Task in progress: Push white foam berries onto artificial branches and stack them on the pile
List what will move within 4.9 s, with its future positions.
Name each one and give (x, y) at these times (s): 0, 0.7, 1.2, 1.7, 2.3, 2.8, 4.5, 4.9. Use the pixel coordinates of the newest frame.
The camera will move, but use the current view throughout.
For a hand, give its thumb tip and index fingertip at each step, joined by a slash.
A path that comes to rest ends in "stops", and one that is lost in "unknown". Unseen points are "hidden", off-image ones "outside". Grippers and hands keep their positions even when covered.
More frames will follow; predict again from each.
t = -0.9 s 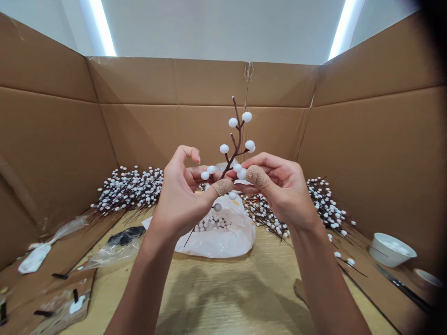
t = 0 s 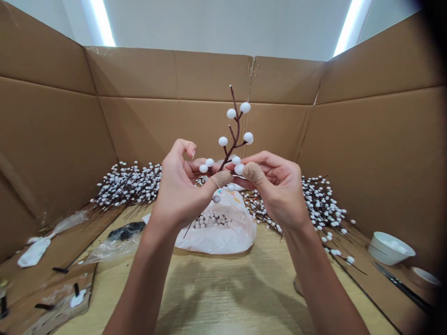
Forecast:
brown artificial branch with white berries: (223, 166) (222, 166) (222, 167) (228, 163) (239, 163) (251, 170) (289, 163) (280, 169)
left hand: (241, 177)/(198, 157) (240, 179)/(196, 158) (235, 180)/(195, 160) (248, 176)/(202, 156) (247, 174)/(215, 160) (256, 176)/(235, 170) (220, 227)/(218, 224) (235, 196)/(229, 192)
right hand: (243, 166)/(240, 167) (241, 167)/(240, 168) (236, 171)/(238, 170) (245, 165)/(240, 164) (269, 146)/(258, 148) (259, 151)/(253, 153) (286, 146)/(282, 152) (274, 157)/(270, 164)

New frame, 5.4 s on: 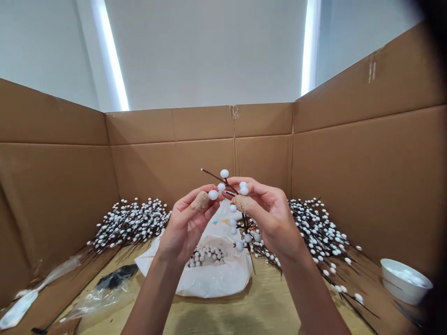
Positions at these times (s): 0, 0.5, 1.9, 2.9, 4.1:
brown artificial branch with white berries: (242, 208) (233, 214) (234, 218) (229, 214) (224, 217)
white foam berry: (213, 195) (215, 197) (215, 201) (216, 202) (213, 205)
left hand: (209, 197)/(212, 188) (209, 199)/(211, 191) (214, 201)/(214, 196) (215, 202)/(214, 196) (214, 211)/(211, 199)
right hand: (233, 199)/(232, 201) (224, 204)/(222, 201) (223, 207)/(224, 210) (221, 207)/(215, 208) (219, 211)/(216, 214)

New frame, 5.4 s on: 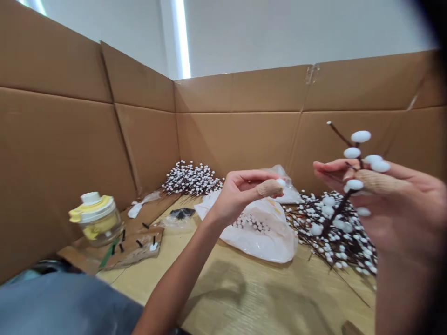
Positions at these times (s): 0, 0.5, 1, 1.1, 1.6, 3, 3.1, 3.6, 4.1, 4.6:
brown artificial branch with white berries: (353, 186) (381, 202) hidden hidden hidden (298, 278) (290, 262) (299, 274) (303, 283) (307, 292)
small black glue applicator stick: hidden hidden hidden hidden outside outside outside outside outside (415, 310)
left hand: (282, 189)/(284, 183) (188, 182)/(185, 181) outside outside outside outside/(299, 334) (306, 324)/(296, 325) (307, 326)/(296, 325) outside outside
right hand: (349, 174)/(345, 166) (369, 179)/(373, 173) unknown

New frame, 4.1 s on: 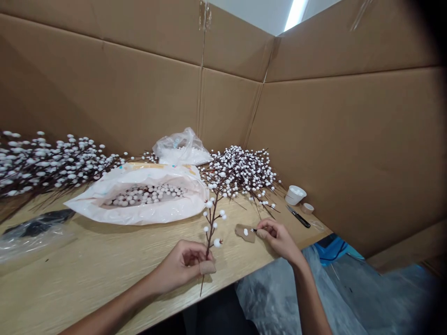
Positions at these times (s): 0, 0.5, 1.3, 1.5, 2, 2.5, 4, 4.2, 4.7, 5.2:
brown artificial branch with white berries: (211, 229) (214, 234) (217, 234) (217, 234) (216, 234) (216, 233) (210, 223) (205, 221) (185, 217) (179, 215)
small black glue applicator stick: (255, 230) (261, 209) (240, 198) (238, 198) (247, 202) (253, 225) hidden hidden hidden (250, 240)
left hand: (218, 267)/(212, 269) (220, 277)/(214, 280) (222, 282)/(216, 288) (221, 284)/(216, 287) (221, 281)/(216, 285) (221, 279)/(215, 284) (215, 271)/(218, 267) (212, 269)/(218, 263) (202, 248)/(207, 249) (197, 244)/(199, 255)
right hand: (257, 229)/(257, 232) (266, 211)/(264, 210) (248, 203)/(246, 200) (246, 203)/(245, 200) (255, 206)/(254, 202) (258, 221)/(258, 223) (225, 191)/(214, 191) (206, 190)/(196, 189) (172, 195)/(167, 198) (158, 194)/(167, 211)

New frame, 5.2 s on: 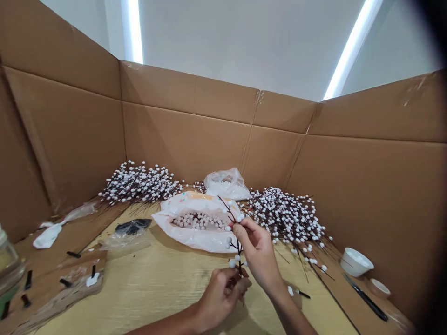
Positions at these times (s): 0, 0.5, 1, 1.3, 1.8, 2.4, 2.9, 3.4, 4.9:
brown artificial branch with white berries: (238, 244) (262, 213) (285, 190) (284, 188) (291, 185) (285, 185) (279, 182) (276, 185) (280, 183)
white foam berry: hidden hidden hidden hidden hidden (247, 191) (247, 179) hidden hidden
left hand: (248, 278)/(247, 292) (224, 239)/(225, 236) (204, 219)/(202, 213) (203, 216)/(200, 212) (210, 218)/(207, 217) (245, 185)/(250, 188) (245, 175)/(251, 176) (201, 226)/(207, 229) (210, 211)/(209, 209)
right hand: (234, 223)/(237, 238) (259, 198)/(259, 210) (287, 171)/(282, 175) (285, 170)/(280, 176) (289, 173)/(284, 178) (281, 172)/(279, 180) (276, 170)/(272, 176) (270, 174)/(269, 183) (275, 171)/(273, 180)

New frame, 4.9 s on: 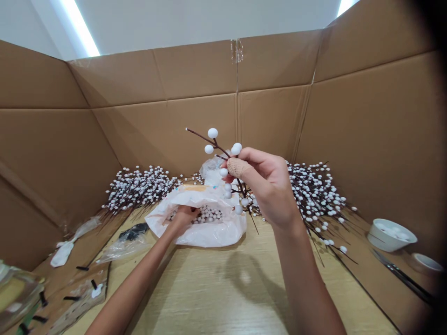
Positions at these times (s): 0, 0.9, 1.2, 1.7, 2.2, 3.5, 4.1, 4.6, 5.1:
brown artificial branch with white berries: (238, 178) (234, 183) (237, 178) (227, 183) (227, 184) (223, 188) (222, 188) stops
white foam berry: hidden (172, 214) (183, 178) (201, 174) (203, 172) (204, 178) stops
left hand: (203, 206)/(202, 204) (171, 210)/(172, 204) (178, 173)/(184, 171) (197, 173)/(205, 166) (200, 174)/(204, 166) (199, 178)/(201, 172) (201, 182)/(199, 173) stops
right hand: (228, 162)/(228, 176) (223, 166)/(224, 179) (231, 160)/(229, 171) (223, 165)/(218, 169) (218, 171)/(210, 170) (215, 180)/(219, 190) (214, 179)/(213, 190) (213, 180)/(209, 189) (213, 181)/(208, 190)

